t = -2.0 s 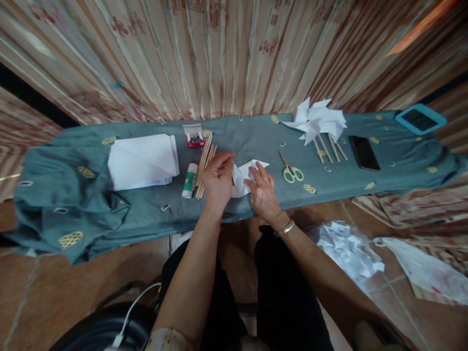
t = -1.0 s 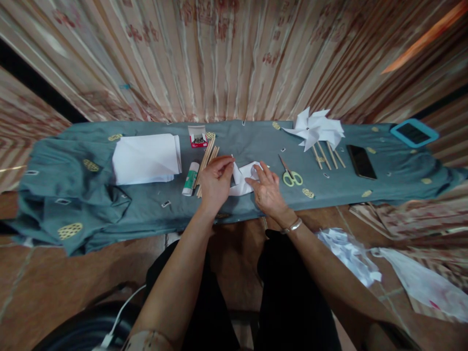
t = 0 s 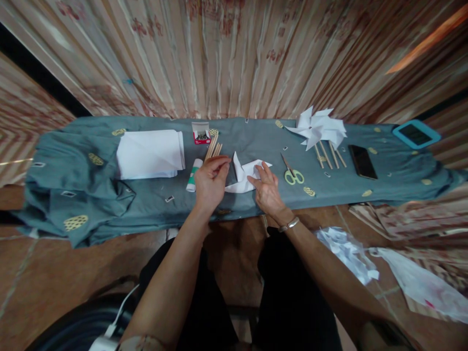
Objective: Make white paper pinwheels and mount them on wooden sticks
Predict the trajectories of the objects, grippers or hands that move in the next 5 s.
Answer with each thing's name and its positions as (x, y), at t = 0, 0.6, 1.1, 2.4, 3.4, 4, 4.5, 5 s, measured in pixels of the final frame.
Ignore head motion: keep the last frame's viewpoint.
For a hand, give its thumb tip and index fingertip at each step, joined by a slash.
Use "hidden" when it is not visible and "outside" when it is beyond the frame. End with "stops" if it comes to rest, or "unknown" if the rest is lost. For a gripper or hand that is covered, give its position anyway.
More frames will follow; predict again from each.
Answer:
white paper pinwheel: (245, 177) (245, 176) (245, 177) (248, 175) (247, 175) (254, 170) (251, 171) (248, 165)
left hand: (227, 164)/(232, 161) (232, 161)/(238, 158) (232, 164)/(237, 163) (233, 164)/(239, 161) (234, 164)/(240, 161) (234, 163)/(236, 158) (233, 170)/(229, 156) (235, 173)/(224, 155)
right hand: (257, 187)/(246, 180) (261, 183)/(247, 175) (254, 186)/(245, 179) (259, 186)/(250, 180) (258, 184)/(247, 178) (272, 177)/(270, 170) (259, 180)/(266, 164) (262, 169)/(266, 157)

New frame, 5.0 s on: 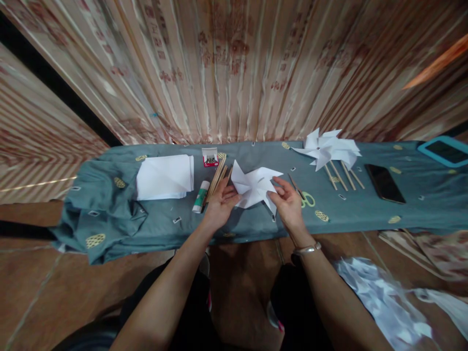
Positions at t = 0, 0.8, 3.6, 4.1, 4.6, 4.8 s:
white paper pinwheel: (254, 187) (248, 192) (155, 169) (156, 169) (159, 169) (161, 169)
left hand: (241, 196)/(231, 177) (250, 200)/(246, 193) (159, 171)/(157, 171) (160, 171)/(159, 173) (162, 172)/(160, 172) (164, 172)/(163, 172)

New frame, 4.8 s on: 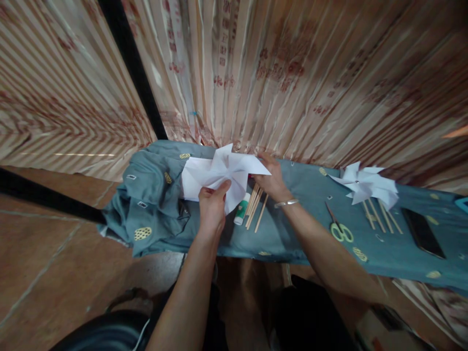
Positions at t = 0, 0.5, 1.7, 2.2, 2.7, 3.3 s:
white paper pinwheel: (228, 175) (267, 189) (295, 192) (306, 200) (329, 218) (332, 223)
small metal thumbtack: hidden hidden hidden (330, 213) (335, 229) (335, 230)
left hand: (234, 180)/(226, 178) (273, 195)/(265, 191) (299, 198)/(289, 192) (310, 209)/(302, 201) (332, 227)/(324, 220) (337, 231)/(328, 224)
right hand: (253, 172)/(249, 171) (304, 216)/(299, 215) (299, 218)/(297, 219) (336, 216)/(333, 217) (342, 232)/(335, 232) (341, 233)/(336, 233)

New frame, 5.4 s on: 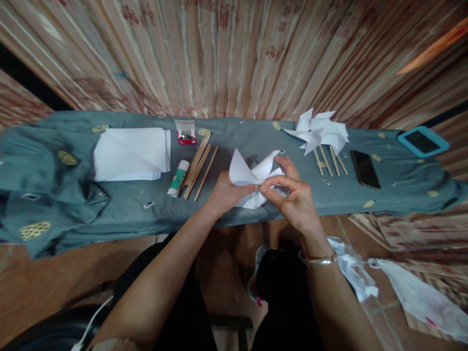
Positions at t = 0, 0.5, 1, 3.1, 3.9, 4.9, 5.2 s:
white paper pinwheel: (257, 181) (255, 182) (255, 181) (250, 178) (267, 194) stops
small metal thumbtack: (260, 186) (259, 185) (259, 185) (279, 197) (273, 202) (271, 205) (271, 207)
left hand: (259, 187)/(253, 180) (257, 185)/(251, 178) (258, 185)/(251, 180) (246, 183)/(242, 181) (263, 200)/(259, 200) (265, 203)/(262, 202) (266, 208)/(264, 205)
right hand: (261, 187)/(261, 189) (261, 187)/(261, 189) (262, 186)/(263, 189) (284, 199)/(280, 198) (279, 204)/(280, 189) (276, 206)/(275, 192) (276, 207)/(275, 197)

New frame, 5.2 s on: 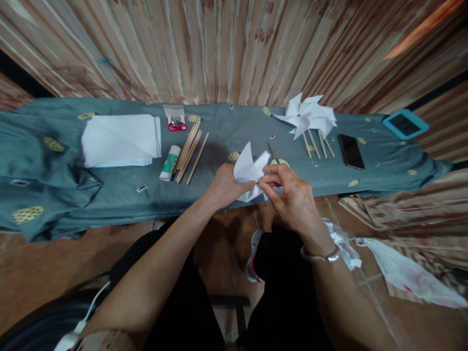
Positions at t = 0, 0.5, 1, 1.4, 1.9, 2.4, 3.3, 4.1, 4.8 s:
white paper pinwheel: (254, 175) (254, 179) (254, 178) (251, 174) (244, 171) (241, 170) stops
small metal thumbtack: (257, 182) (257, 186) (256, 185) (252, 179) (245, 175) (243, 174) stops
left hand: (254, 185)/(252, 183) (255, 189)/(246, 190) (253, 187)/(245, 189) (251, 182)/(244, 184) (245, 177)/(240, 173) (243, 174)/(237, 170) stops
right hand: (262, 182)/(261, 173) (261, 184)/(262, 181) (260, 184)/(262, 179) (258, 178)/(267, 161) (248, 175)/(270, 146) (244, 174)/(257, 150) (241, 172)/(252, 151) (241, 171)/(251, 152) (240, 172)/(249, 154)

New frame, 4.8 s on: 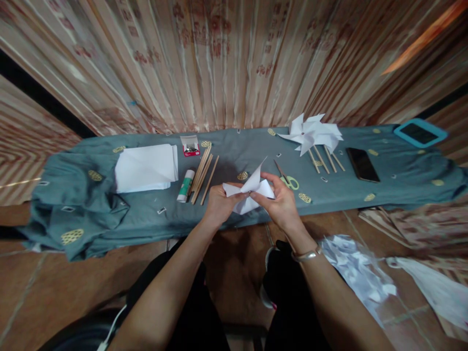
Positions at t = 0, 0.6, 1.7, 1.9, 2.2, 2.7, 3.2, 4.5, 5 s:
white paper pinwheel: (249, 190) (249, 191) (248, 192) (248, 192) (248, 192) (247, 191) (247, 193) (248, 224) (246, 229)
left hand: (253, 193)/(246, 190) (252, 194)/(245, 190) (249, 195)/(245, 192) (249, 195)/(245, 192) (249, 196)/(245, 192) (249, 194)/(244, 190) (249, 197)/(244, 192) (243, 211)/(245, 207) (246, 216)/(248, 218)
right hand: (250, 193)/(257, 175) (249, 194)/(257, 176) (249, 194)/(256, 180) (249, 194)/(256, 181) (248, 195)/(255, 182) (248, 193)/(254, 179) (247, 195)/(253, 180) (259, 228)/(256, 209) (256, 229)/(250, 211)

